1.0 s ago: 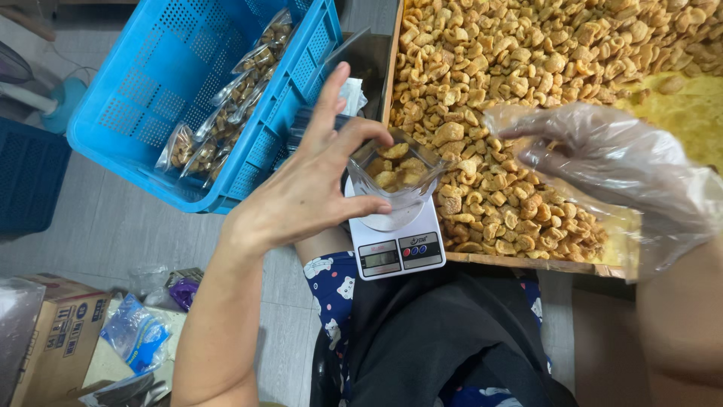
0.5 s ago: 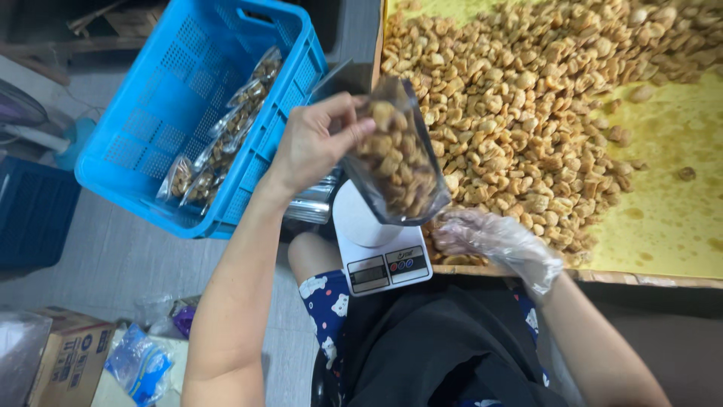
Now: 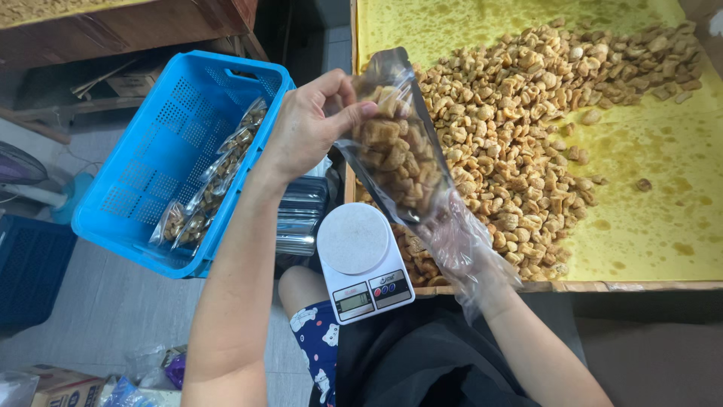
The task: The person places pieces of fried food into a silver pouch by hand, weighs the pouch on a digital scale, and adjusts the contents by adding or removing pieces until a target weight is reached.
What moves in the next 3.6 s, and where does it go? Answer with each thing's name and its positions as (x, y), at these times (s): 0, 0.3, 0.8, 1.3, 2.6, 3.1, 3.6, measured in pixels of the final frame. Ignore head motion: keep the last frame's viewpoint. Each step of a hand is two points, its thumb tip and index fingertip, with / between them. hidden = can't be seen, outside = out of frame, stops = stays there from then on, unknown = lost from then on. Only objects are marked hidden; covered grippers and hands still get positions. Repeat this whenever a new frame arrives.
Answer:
silver pouch with clear front: (391, 142) (377, 97) (391, 111) (388, 149) (343, 224) (331, 227) (331, 227)
handful of fried food pieces: hidden hidden hidden hidden hidden (424, 174) (328, 206)
left hand: (365, 117)/(343, 123) (386, 142)/(353, 76) (357, 150)/(332, 85) (341, 125)/(358, 105) (316, 218)/(323, 194) (288, 225)/(293, 194) (284, 234)/(287, 204)
right hand: (454, 192)/(432, 188) (447, 161)/(422, 155) (444, 164)/(420, 154) (446, 182)/(434, 178) (459, 234)/(450, 221) (415, 197)/(390, 186) (346, 200)/(314, 193)

